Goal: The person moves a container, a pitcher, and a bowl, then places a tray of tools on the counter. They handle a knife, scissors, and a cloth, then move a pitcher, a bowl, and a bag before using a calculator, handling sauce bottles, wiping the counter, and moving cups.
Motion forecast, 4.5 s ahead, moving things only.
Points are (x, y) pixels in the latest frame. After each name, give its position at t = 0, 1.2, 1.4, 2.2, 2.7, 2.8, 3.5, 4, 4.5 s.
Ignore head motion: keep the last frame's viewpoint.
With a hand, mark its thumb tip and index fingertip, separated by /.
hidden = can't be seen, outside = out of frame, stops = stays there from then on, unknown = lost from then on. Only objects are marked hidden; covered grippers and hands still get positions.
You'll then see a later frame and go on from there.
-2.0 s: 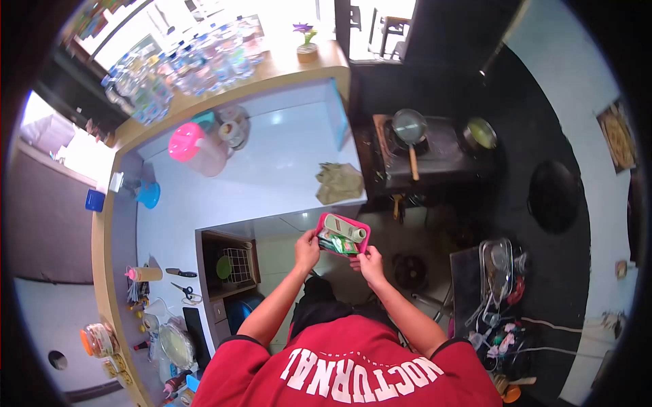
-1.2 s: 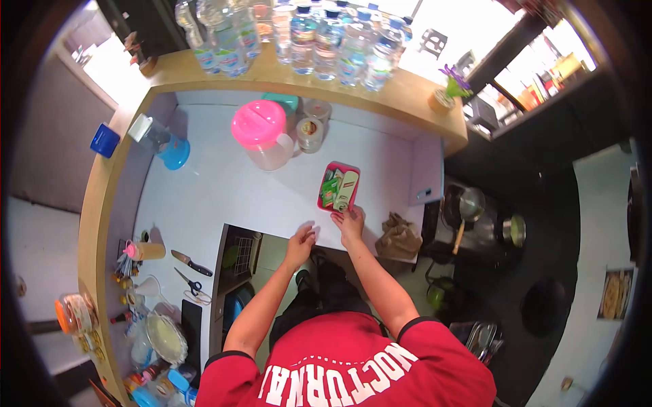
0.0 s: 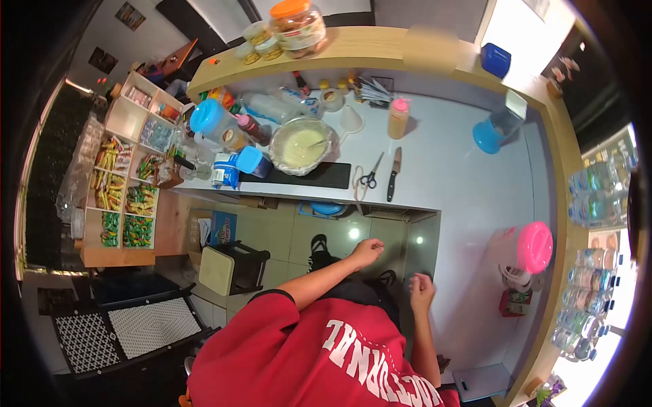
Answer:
square container with blue lid: (253, 161) (239, 168) (247, 186) (455, 221) (504, 206) (504, 206) (532, 212) (539, 219) (538, 220)
small clear jar with labelled lid: (234, 139) (225, 135) (226, 137) (352, 201) (462, 196) (474, 199) (515, 208) (523, 222) (520, 220)
left hand: (383, 249)/(383, 245) (239, 139)/(216, 135) (237, 140)/(215, 137) (350, 219)/(352, 182) (461, 210)/(461, 180) (474, 213)/(475, 184) (509, 220)/(527, 195) (534, 217)/(539, 205) (442, 211)/(446, 208)
right hand: (417, 277)/(415, 274) (239, 181)/(239, 148) (244, 200)/(247, 166) (441, 224)/(472, 220) (479, 215)/(493, 205) (470, 232)/(480, 222) (462, 282)/(470, 274) (457, 289)/(465, 282) (416, 273)/(417, 262)

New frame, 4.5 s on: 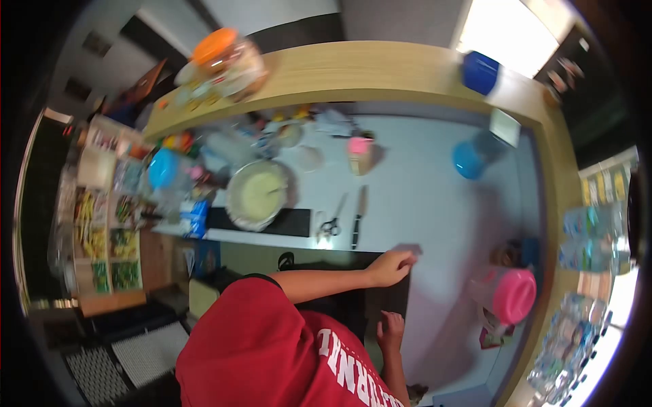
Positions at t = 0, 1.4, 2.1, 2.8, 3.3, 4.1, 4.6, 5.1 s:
brown basket holding a plastic bag: hidden (131, 219) (136, 231) (154, 266) (267, 330) (438, 386) (473, 392) (473, 394)
left hand: (407, 267)/(413, 263) (147, 223)/(152, 224) (148, 241)/(152, 237) (167, 287)/(168, 274) (254, 327)/(267, 313) (423, 380)/(435, 375) (462, 391)/(473, 383) (469, 392)/(481, 383)
right hand: (382, 323)/(383, 313) (177, 261)/(177, 257) (177, 265)/(178, 261) (164, 282)/(170, 262) (275, 353)/(294, 339) (417, 394)/(426, 392) outside outside

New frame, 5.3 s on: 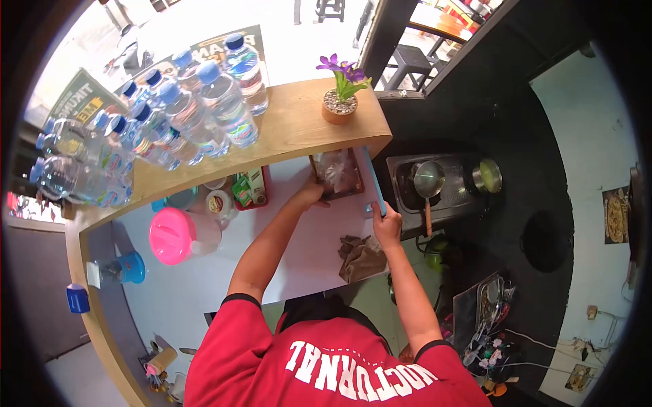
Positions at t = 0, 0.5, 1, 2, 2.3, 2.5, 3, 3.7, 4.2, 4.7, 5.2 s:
left hand: (332, 183)/(323, 167) (301, 306)/(295, 296) (299, 406)/(295, 403) outside outside outside outside outside outside outside outside
right hand: (373, 204)/(376, 202) (357, 285)/(359, 273) (311, 374)/(309, 373) outside outside outside outside outside outside outside outside

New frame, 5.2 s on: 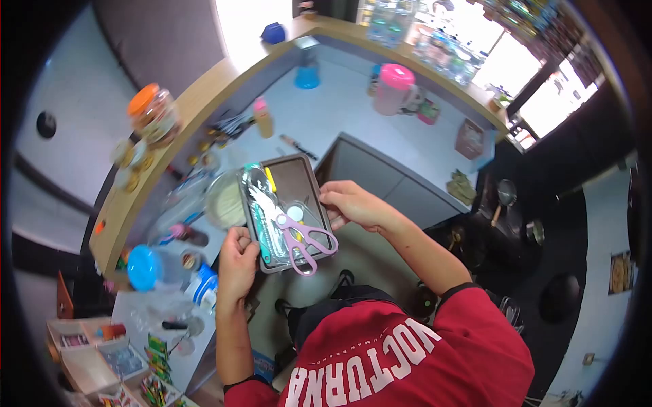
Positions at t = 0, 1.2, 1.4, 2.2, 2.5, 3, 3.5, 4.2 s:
dark tray of utensils with pink scissors: (286, 212) (438, 146) (445, 137) (451, 126) stops
left hand: (257, 242)/(254, 238) (423, 143)/(424, 141) (433, 134)/(433, 132) (438, 119)/(437, 122) (434, 122)/(432, 122) (418, 152)/(417, 153) (347, 198)/(346, 199) (300, 158)/(282, 153)
right hand: (321, 196)/(313, 202) (451, 153)/(449, 155) (457, 152)/(454, 152) (458, 140)/(452, 138) (455, 141)/(451, 140) (430, 160)/(426, 161) (391, 130)/(390, 128) (308, 148)/(310, 146)

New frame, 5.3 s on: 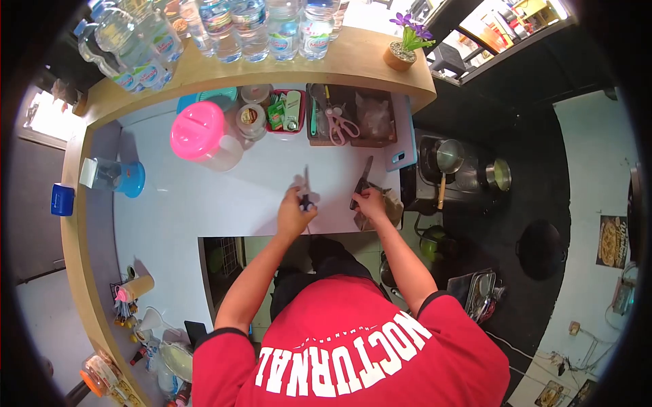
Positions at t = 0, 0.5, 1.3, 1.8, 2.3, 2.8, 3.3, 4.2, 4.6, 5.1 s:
black-handled knife: (362, 182) (363, 173) (364, 172) (364, 172) (362, 169) (355, 159) stops
black scissors with string: (305, 195) (341, 175) (333, 195) (337, 204) (334, 169) (325, 159) (330, 161) stops
olive-brown cloth: (385, 211) (385, 211) (370, 204) (377, 200) (385, 199) stops
left hand: (314, 207)/(298, 188) (347, 186)/(338, 166) (325, 192)/(336, 190) (334, 200)/(342, 197) (329, 182)/(337, 165) (318, 181)/(318, 165) (245, 303)/(241, 300) (160, 336)/(151, 330) (212, 370)/(207, 368) (199, 375)/(199, 373)
right hand: (352, 194)/(359, 195) (355, 188)/(366, 186) (383, 202)/(380, 196) (391, 194)/(390, 189) (352, 183)/(350, 172) (344, 168)/(345, 157) (304, 214)/(299, 208) (133, 299)/(125, 279) (140, 297)/(134, 281) (184, 353)/(180, 343)

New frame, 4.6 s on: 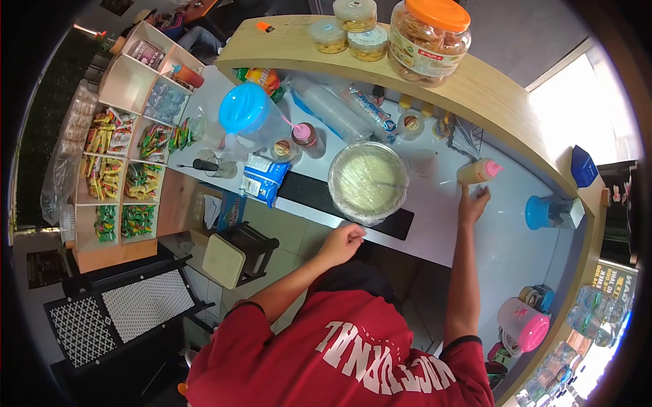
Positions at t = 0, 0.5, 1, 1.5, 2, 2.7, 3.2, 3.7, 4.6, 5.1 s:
plastic-covered bowl of batter: (368, 182) (370, 183) (395, 216) (487, 272) (527, 267) (546, 262) stops
blue and white bag: (264, 180) (264, 180) (264, 180) (264, 180) (264, 180) (264, 180) (264, 180) (266, 179) (378, 256) (486, 301)
left hand: (357, 239)/(364, 234) (344, 199)/(343, 194) (365, 231)/(361, 220) (469, 262)/(473, 252) (519, 254)/(521, 249) (468, 263)/(469, 260) (299, 210)/(294, 200) (253, 179)/(249, 178) (376, 286)/(365, 253) (473, 309)/(485, 287)
right hand: (466, 182)/(483, 186) (385, 202)/(393, 193) (407, 241)/(415, 230) (475, 295)/(479, 294) (514, 283)/(513, 284) (526, 271)/(522, 270) (393, 239)/(393, 238) (270, 184)/(285, 181) (380, 269)/(384, 251) (451, 319)/(451, 310)

